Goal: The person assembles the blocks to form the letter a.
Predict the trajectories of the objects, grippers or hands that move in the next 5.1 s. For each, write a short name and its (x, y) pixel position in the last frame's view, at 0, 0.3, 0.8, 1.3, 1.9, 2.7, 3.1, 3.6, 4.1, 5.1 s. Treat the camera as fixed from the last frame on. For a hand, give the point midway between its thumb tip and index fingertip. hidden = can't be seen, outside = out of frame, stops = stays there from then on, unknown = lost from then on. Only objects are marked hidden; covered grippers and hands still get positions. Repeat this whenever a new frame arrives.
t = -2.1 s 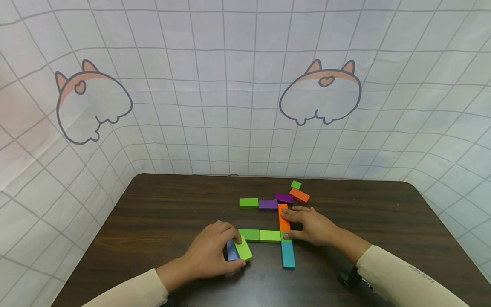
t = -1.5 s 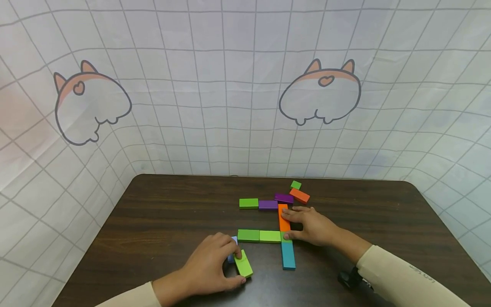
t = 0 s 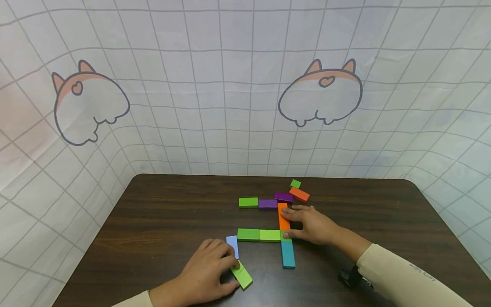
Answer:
coral red rectangular block: (300, 194) (300, 194) (300, 194) (300, 194) (300, 194) (300, 194) (300, 194) (300, 194) (300, 196) (298, 209)

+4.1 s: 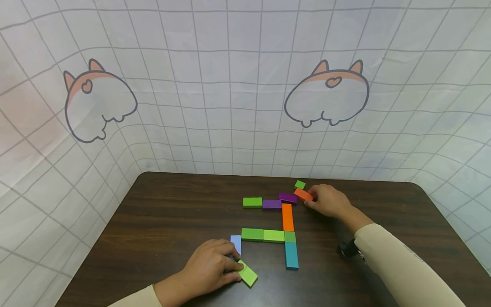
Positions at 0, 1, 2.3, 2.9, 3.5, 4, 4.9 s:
coral red rectangular block: (304, 196) (303, 208) (280, 253) (275, 271) (273, 277) stops
right hand: (304, 197) (303, 210) (282, 252) (278, 266) (276, 273) stops

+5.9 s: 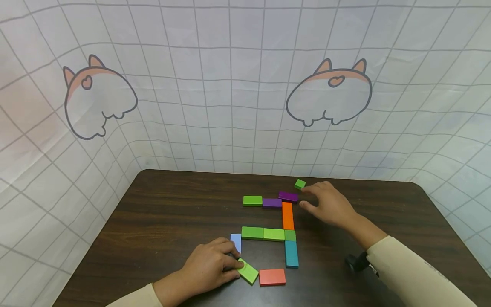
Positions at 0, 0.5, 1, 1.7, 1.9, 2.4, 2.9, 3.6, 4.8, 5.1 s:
small green square block: (300, 184) (300, 184) (301, 186) (308, 189) (311, 191) (310, 202) (309, 223) (302, 249) (296, 278) (295, 277)
right hand: (298, 197) (301, 187) (300, 187) (306, 189) (307, 190) (308, 203) (307, 224) (300, 250) (293, 280) (293, 280)

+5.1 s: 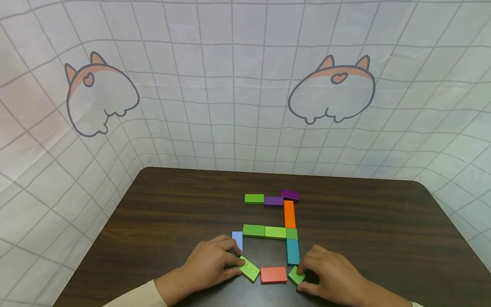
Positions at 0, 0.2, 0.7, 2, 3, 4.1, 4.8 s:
magenta-purple rectangular block: (290, 195) (290, 195) (290, 195) (290, 195) (290, 195) (291, 194) (307, 192)
right hand: (294, 278) (293, 278) (288, 273) (284, 268) (296, 204) (293, 193) (310, 196)

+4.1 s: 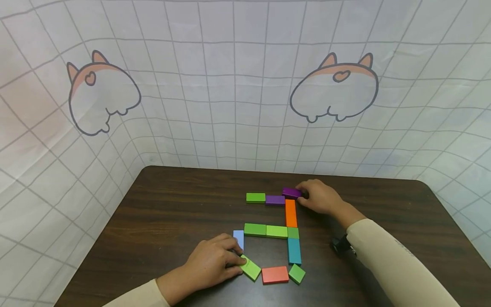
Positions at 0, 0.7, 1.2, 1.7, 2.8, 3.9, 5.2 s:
magenta-purple rectangular block: (292, 193) (309, 192) (316, 204) (319, 222) (321, 260) (317, 286) (315, 288)
right hand: (295, 192) (312, 195) (318, 209) (322, 227) (322, 264) (319, 289) (318, 287)

